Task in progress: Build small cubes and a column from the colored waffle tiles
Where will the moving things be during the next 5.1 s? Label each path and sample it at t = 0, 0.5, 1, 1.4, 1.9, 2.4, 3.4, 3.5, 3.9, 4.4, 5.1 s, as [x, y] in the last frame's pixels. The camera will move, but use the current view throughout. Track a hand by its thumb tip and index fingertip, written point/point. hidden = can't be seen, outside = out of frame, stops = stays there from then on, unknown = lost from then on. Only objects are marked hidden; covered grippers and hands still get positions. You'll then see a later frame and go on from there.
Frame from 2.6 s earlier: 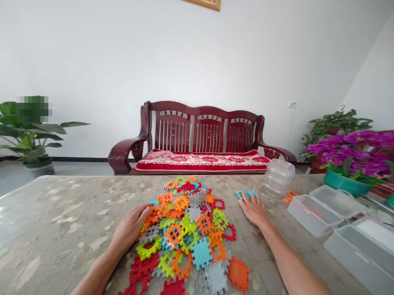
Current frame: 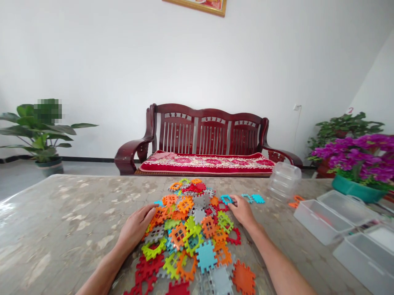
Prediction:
bright blue cutout waffle tile: [227, 200] [227, 200] [259, 198] stops
light blue solid waffle tile: [206, 256] [206, 256] [206, 256] [206, 256] [206, 256] [206, 256] [234, 205] [234, 204] [241, 210] [242, 210] [248, 196]
gray solid waffle tile: [221, 281] [221, 281] [221, 281] [221, 281] [221, 281] [221, 281] [221, 281] [221, 281] [221, 281] [238, 215] [233, 217]
right hand: [230, 204]/[227, 197] [227, 204]/[227, 193] [260, 201]/[265, 194] [257, 200]/[262, 193] [258, 198]/[258, 193] [217, 231]/[221, 235] [238, 203]/[238, 206] [238, 204]/[237, 203] [246, 204]/[242, 199] [241, 214]/[240, 203] [248, 198]/[251, 189]

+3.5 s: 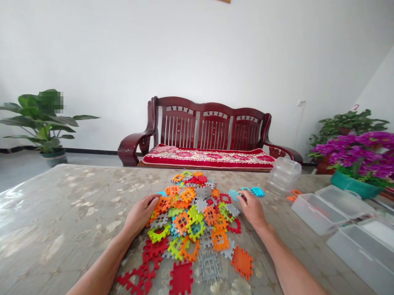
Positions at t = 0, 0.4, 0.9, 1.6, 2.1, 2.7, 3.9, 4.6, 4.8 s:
light blue solid waffle tile: [234, 195] [240, 201] [242, 202] [247, 189] stops
right hand: [238, 195]/[237, 195] [245, 196]/[241, 191] [241, 205]/[239, 195] [248, 190]/[251, 182] [246, 192]/[247, 187] [244, 192]/[246, 190] [230, 208]/[230, 207] [229, 201]/[226, 191] [233, 200]/[227, 192]

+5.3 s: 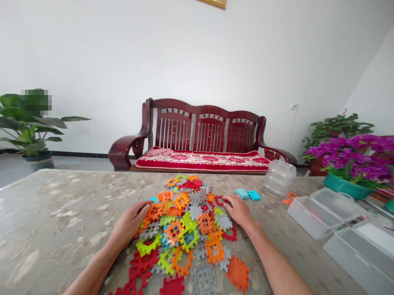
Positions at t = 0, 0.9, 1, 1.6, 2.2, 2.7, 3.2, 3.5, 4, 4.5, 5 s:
orange solid waffle tile: [211, 197] [211, 197] [211, 197] [211, 197] [210, 198] [210, 197] [220, 192] [232, 198] [230, 207] stops
right hand: [225, 203]/[221, 199] [227, 200]/[225, 199] [227, 200]/[225, 200] [227, 201]/[222, 197] [218, 201]/[210, 199] [217, 199]/[211, 201] [227, 191]/[222, 191] [237, 194]/[232, 192] [233, 206]/[232, 201] [228, 208]/[229, 205] [224, 221]/[219, 207]

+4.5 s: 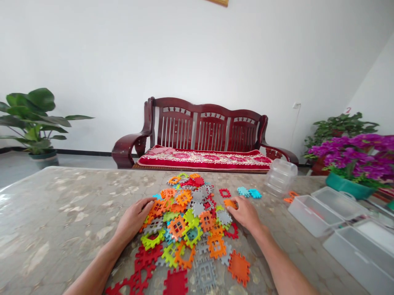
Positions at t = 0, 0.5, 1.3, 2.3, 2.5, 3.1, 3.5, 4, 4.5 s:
gray solid waffle tile: [224, 217] [224, 216] [235, 197] [243, 203] [243, 201] [212, 227] stops
right hand: [230, 206]/[231, 203] [225, 218]/[221, 205] [237, 199]/[235, 197] [244, 207]/[241, 199] [242, 203]/[240, 196] [225, 224]/[217, 210] [224, 217]/[222, 213] [227, 204]/[225, 202] [236, 230]/[232, 226]

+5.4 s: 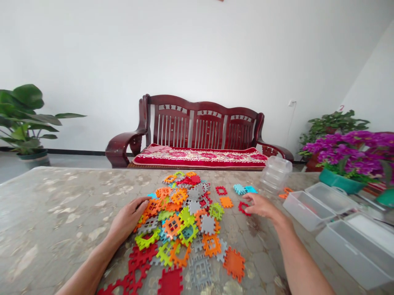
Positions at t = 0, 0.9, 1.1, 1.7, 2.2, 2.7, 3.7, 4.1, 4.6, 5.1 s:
red round-hole waffle tile: [244, 208] [240, 204] [241, 205] [231, 195] [224, 187] [220, 188] stops

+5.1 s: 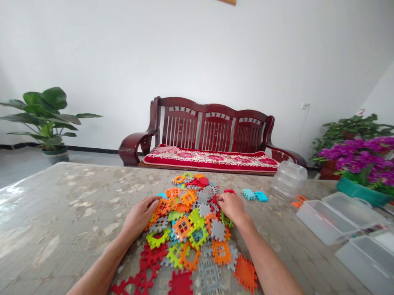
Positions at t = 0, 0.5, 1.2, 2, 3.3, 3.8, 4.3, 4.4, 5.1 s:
red cutout waffle tile: [215, 202] [217, 201] [219, 201] hidden [249, 208] [246, 205] [240, 192] [240, 192] [231, 192]
right hand: [221, 202]/[219, 204] [226, 204]/[223, 205] [229, 200]/[224, 197] [247, 198]/[242, 194] [248, 200]/[245, 202] [249, 215]/[244, 203] unknown

